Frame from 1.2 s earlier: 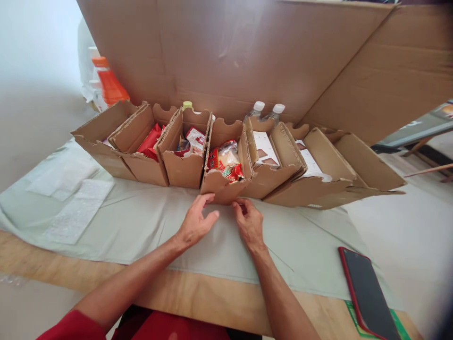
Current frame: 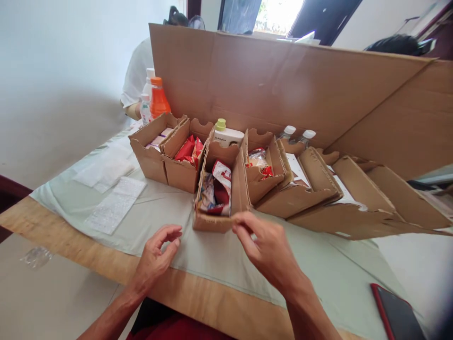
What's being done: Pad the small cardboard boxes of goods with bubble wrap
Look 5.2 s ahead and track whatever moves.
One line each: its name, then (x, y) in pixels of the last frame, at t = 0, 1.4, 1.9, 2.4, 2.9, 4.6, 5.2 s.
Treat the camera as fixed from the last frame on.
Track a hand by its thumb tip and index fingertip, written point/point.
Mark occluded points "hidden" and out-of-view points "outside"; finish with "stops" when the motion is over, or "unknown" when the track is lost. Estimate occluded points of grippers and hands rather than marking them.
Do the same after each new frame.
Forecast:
cardboard box with white and maroon pouch: (219, 187) (296, 240) (292, 236) (288, 237) (290, 232) (309, 225) (309, 225)
bubble wrap sheet: (116, 204) (116, 204) (116, 204) (116, 204) (116, 204) (150, 203) outside
left hand: (177, 237)/(181, 229) (240, 243)/(239, 211) (235, 242)/(236, 220) (237, 244)/(231, 221) (243, 246)/(238, 220) (127, 224)/(128, 223) outside
right hand: (237, 223)/(231, 227) (316, 274)/(313, 258) unknown

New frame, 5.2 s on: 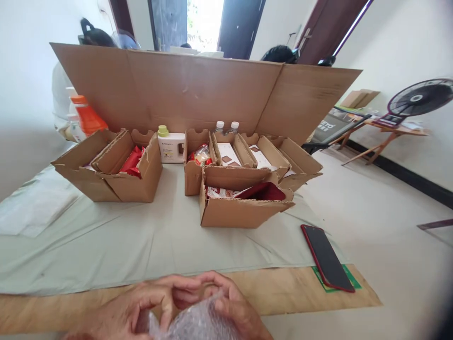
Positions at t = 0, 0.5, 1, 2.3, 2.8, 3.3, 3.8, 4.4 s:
bubble wrap sheet: (198, 323) (202, 259) (201, 253) (184, 260) (175, 248) (176, 237) (178, 240) (178, 246)
left hand: outside/(162, 338) (159, 241)/(161, 222) (173, 254)/(181, 248) (159, 218)/(169, 204) (156, 296)/(173, 264) (165, 264)/(166, 237) (165, 258)/(170, 246) (165, 254)/(168, 241)
right hand: (217, 303)/(199, 282) (237, 241)/(238, 232) (223, 268)/(221, 253) (201, 293)/(208, 262) (192, 278)/(185, 271) (191, 268)/(180, 263) (192, 259)/(186, 250) (187, 263)/(182, 253)

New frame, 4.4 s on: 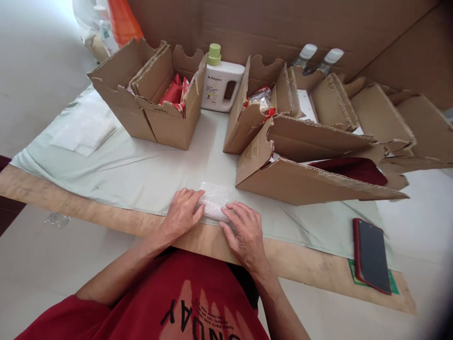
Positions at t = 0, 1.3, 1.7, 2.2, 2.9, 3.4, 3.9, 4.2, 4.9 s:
cardboard box with white and maroon pouch: (311, 165) (325, 168) (326, 166) (310, 171) (333, 175) (198, 165) (198, 149) (209, 133) (219, 100)
bubble wrap sheet: (216, 201) (336, 179) (291, 185) (302, 178) (302, 187) (211, 167) (213, 151) (222, 135) (230, 100)
left hand: (200, 203)/(204, 193) (295, 177)/(300, 181) (289, 179)/(304, 181) (268, 184)/(256, 147) (248, 189)/(234, 148) (177, 214)/(157, 188) (192, 222)/(176, 190) (216, 205)/(202, 170) (223, 173)/(214, 143)
right hand: (223, 218)/(219, 208) (385, 173)/(378, 183) (319, 176)/(307, 179) (348, 199)/(341, 189) (324, 207)/(323, 205) (233, 163)/(240, 140) (230, 144)/(230, 126) (235, 153)/(223, 152) (227, 157)/(222, 158)

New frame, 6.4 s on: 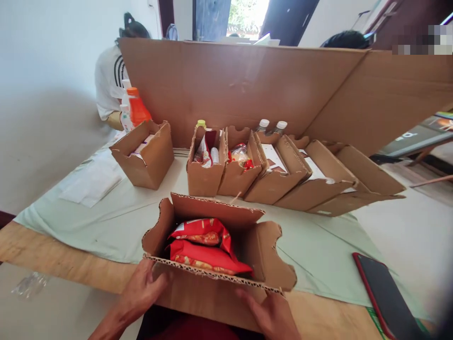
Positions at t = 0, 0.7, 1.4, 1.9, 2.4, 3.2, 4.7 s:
cardboard box with red snack bags: (212, 247) (239, 211) (240, 207) stops
bubble wrap sheet: (89, 184) (89, 184) (93, 185) (80, 175) (163, 248) (203, 275) (224, 270)
left hand: (170, 267)/(169, 269) (195, 234)/(187, 218) (87, 184)/(88, 178) (75, 184)/(77, 186) (194, 279)/(199, 271) (169, 253)/(176, 237) (181, 252)/(183, 253)
right hand: (246, 287)/(246, 268) (284, 219)/(280, 216) unknown

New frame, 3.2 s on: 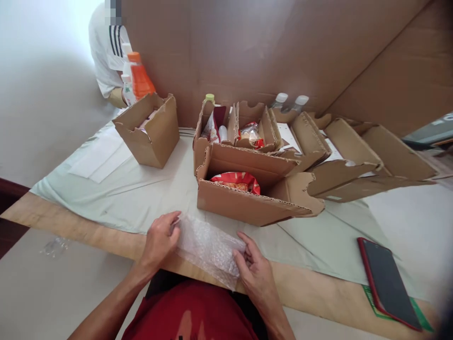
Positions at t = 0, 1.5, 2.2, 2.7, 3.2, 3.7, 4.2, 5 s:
bubble wrap sheet: (209, 247) (229, 244) (181, 231) (175, 212) (181, 211) (176, 211) (175, 214) (173, 224)
left hand: (177, 226)/(183, 213) (187, 227)/(189, 227) (169, 202)/(176, 186) (167, 247)/(179, 231) (173, 221)/(179, 206) (170, 238)/(175, 218) (165, 228)/(171, 215) (163, 224)/(166, 212)
right hand: (238, 247)/(236, 232) (265, 250)/(266, 252) (198, 257)/(194, 240) (198, 246)/(199, 229) (196, 231)/(196, 217) (191, 231)/(182, 229) (188, 231)/(181, 223) (183, 233)/(175, 223)

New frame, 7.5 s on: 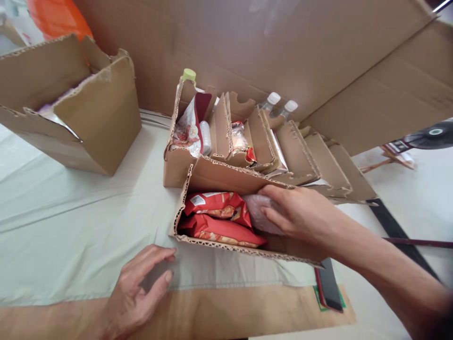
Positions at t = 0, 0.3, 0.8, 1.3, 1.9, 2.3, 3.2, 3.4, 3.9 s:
cardboard box with red snack bags: (241, 212) (241, 212) (241, 212) (241, 212) (193, 233) (233, 270) (83, 211) (112, 172) (134, 132)
bubble wrap sheet: (262, 212) (263, 226) (255, 219) (260, 222) (247, 240) (265, 270) (95, 165) (118, 140) (139, 103)
left hand: (168, 269)/(177, 255) (168, 269)/(176, 256) (170, 268)/(178, 255) (165, 249)/(152, 208) (156, 291)/(141, 244) (167, 320)/(151, 267) (107, 307)/(48, 286) (136, 260)/(91, 229) (101, 183)/(43, 136)
right hand: (261, 207)/(261, 207) (259, 216)/(269, 225) (261, 212)/(262, 216) (315, 256)/(308, 236) (262, 286)/(251, 262) (261, 300)/(252, 286) (146, 207)/(145, 176) (154, 211)/(154, 189) (159, 210)/(161, 189)

